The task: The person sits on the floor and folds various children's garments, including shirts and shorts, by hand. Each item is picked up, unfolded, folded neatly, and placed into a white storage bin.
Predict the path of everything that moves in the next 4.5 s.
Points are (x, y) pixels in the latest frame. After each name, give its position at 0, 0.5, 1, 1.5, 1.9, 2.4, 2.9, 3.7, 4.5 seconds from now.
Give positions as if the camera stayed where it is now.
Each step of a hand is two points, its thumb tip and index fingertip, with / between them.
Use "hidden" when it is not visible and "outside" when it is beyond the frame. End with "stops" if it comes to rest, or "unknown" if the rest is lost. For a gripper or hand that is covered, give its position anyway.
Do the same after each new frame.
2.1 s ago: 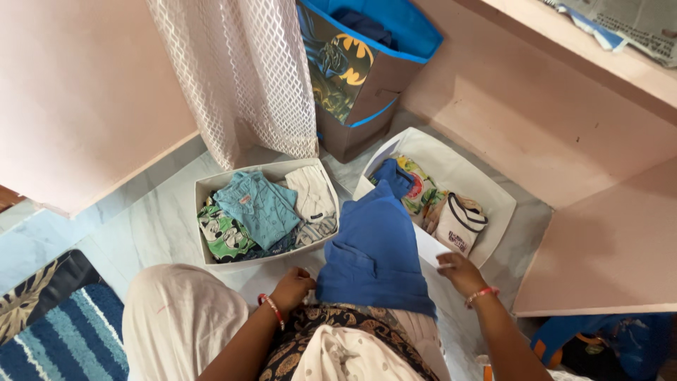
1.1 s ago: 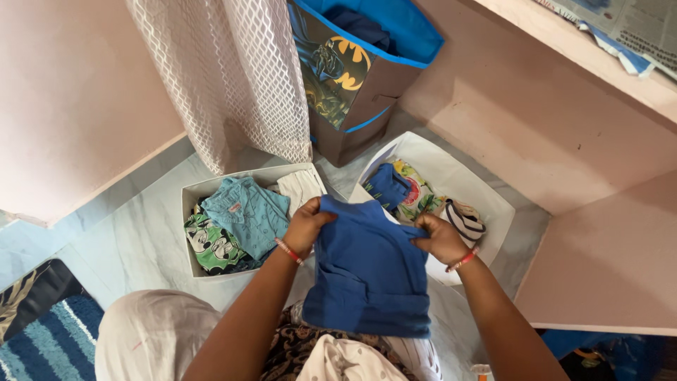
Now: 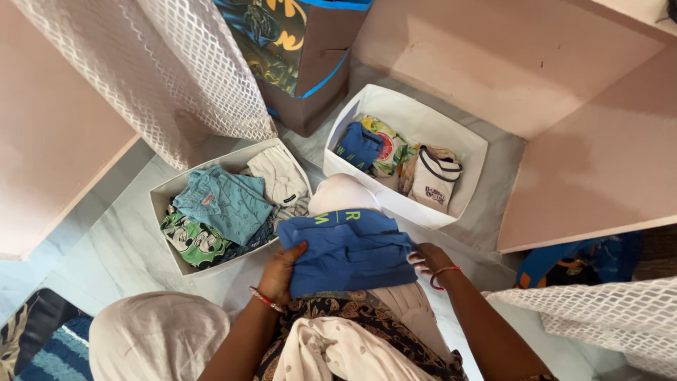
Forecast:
dark blue T-shirt with green letters: (347, 252) (328, 257) (320, 257) (309, 259) (308, 261) (311, 260) (321, 257) (333, 256) (293, 241)
left hand: (305, 245)/(313, 242) (259, 251)/(268, 244) (256, 256)/(264, 248) (257, 258)/(265, 249) (257, 259)/(263, 249) (258, 258)/(261, 246) (253, 258)/(256, 247) (255, 259)/(261, 248) (311, 295)/(293, 229)
right hand: (412, 247)/(409, 250) (402, 226)/(396, 229) (417, 219)/(423, 210) (360, 245)/(363, 241) (344, 253)/(346, 237) (354, 247)/(347, 239) (422, 243)/(418, 238) (418, 221)/(412, 214) (297, 273)/(287, 218)

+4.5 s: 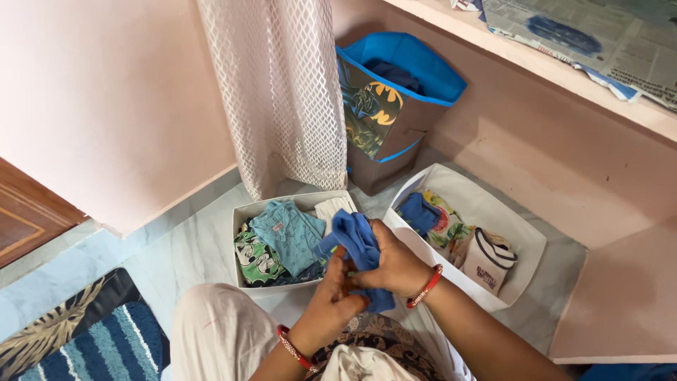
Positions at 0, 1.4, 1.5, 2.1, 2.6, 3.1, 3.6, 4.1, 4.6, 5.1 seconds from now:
dark blue T-shirt with green letters: (358, 249) (427, 227) (443, 208) (422, 209) stops
light blue printed shirt: (304, 246) (304, 246) (304, 246) (304, 246) (304, 246) (304, 246) (298, 222) (292, 221) (375, 270) (393, 266)
left hand: (360, 302)/(353, 244) (308, 260)/(315, 264) (303, 263)/(308, 267) (301, 296)/(300, 300) (320, 283)/(321, 282) (300, 269)/(289, 273) (307, 259)/(305, 265) (304, 222)/(309, 226) (347, 279)/(352, 268) (342, 267)/(369, 266)
right hand: (351, 280)/(351, 232) (439, 238)/(437, 225) (453, 215)/(452, 203) (426, 222)/(454, 214) (402, 207)/(406, 199) (322, 252)/(318, 238) (330, 240)/(327, 231) (331, 225)/(324, 212) (428, 252)/(428, 239) (358, 331)/(382, 267)

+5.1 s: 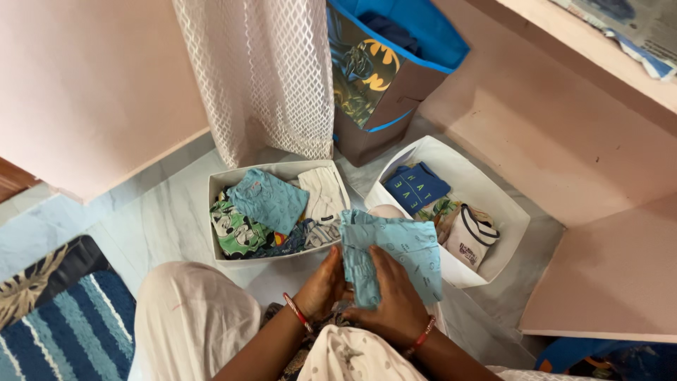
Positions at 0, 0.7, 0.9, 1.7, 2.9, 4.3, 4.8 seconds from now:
light blue printed shirt: (394, 254) (398, 256) (402, 256) (361, 260) (432, 237) (455, 272) (473, 147)
left hand: (334, 247)/(361, 245) (364, 269)/(359, 249) (362, 274)/(360, 253) (269, 280)/(272, 252) (381, 280)/(397, 254) (432, 276)/(429, 266) (258, 265)/(257, 265)
right hand: (348, 313)/(376, 248) (437, 251)/(433, 236) (437, 252)/(431, 235) (462, 255)/(457, 240) (384, 285)/(380, 269) (464, 280)/(465, 252) (466, 178)/(469, 150)

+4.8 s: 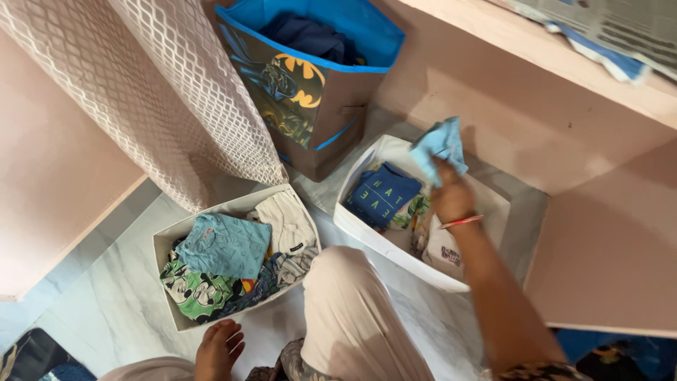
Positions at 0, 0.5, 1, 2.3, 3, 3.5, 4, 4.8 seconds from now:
light blue printed shirt: (439, 150) (389, 197) stops
light blue printed shorts: (225, 244) (225, 244) (236, 241) (277, 267) (367, 314) (363, 317) (352, 302) (349, 305)
left hand: (229, 324)/(230, 322) (255, 307)/(255, 302) (266, 270)/(259, 273) (288, 259)/(292, 261) (294, 324)/(300, 295) (332, 344)/(319, 293) (304, 319)/(326, 300) (312, 341)/(313, 342)
right hand: (437, 187)/(434, 157) (370, 234)/(370, 221) (342, 263)/(343, 248) (313, 265)/(303, 236) (421, 289)/(431, 274) (325, 289)/(319, 266) (326, 262)/(330, 250) (327, 291)/(329, 262)

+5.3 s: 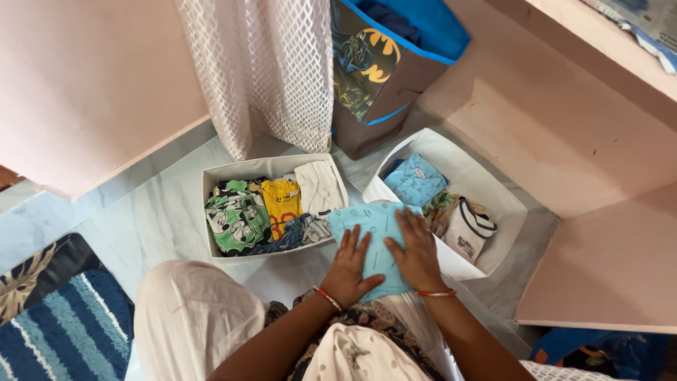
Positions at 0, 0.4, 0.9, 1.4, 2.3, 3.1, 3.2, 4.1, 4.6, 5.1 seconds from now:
light blue printed shorts: (379, 247) (375, 255) (382, 236) (469, 168) (412, 182) (413, 176) stops
navy leaf-print shorts: (288, 235) (288, 235) (288, 235) (288, 235) (288, 235) (288, 235) (288, 235) (288, 235) (284, 229) (289, 220)
grey striped garment: (316, 228) (316, 228) (316, 228) (316, 228) (316, 228) (316, 228) (316, 228) (316, 228) (316, 228) (314, 213)
left hand: (386, 277)/(367, 231) (342, 269)/(337, 275) (316, 248)/(330, 255) (280, 251)/(281, 246) (291, 277)/(284, 273) (293, 239)/(287, 240) (283, 242)/(278, 243) (287, 242)/(287, 244) (298, 244)/(288, 247) (294, 203)/(289, 201)
right hand: (387, 240)/(399, 212) (425, 241)/(415, 245) (418, 221)/(412, 216) (489, 166)/(487, 157) (396, 201)/(396, 195) (371, 229)/(371, 210) (371, 221)/(372, 208) (367, 215)/(366, 208) (366, 214)/(364, 207) (360, 214)/(359, 207)

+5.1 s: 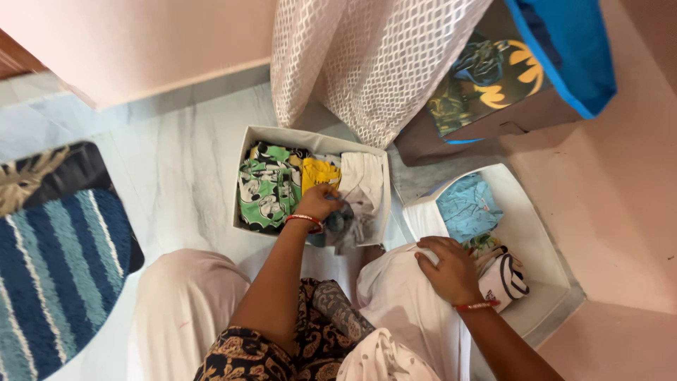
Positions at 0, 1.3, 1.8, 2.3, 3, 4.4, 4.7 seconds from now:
navy leaf-print shorts: (332, 224) (493, 370) (400, 336) (429, 313) (479, 361) outside hidden
grey striped garment: (358, 220) (341, 251) stops
left hand: (341, 204)/(335, 199) (313, 324)/(326, 314) (268, 316)/(274, 303) (361, 338)/(364, 304) (408, 316)/(411, 313) outside outside
right hand: (419, 254)/(419, 245) (541, 335)/(550, 313) (473, 329)/(475, 312) (449, 322)/(452, 302) (482, 318)/(484, 314) outside unknown

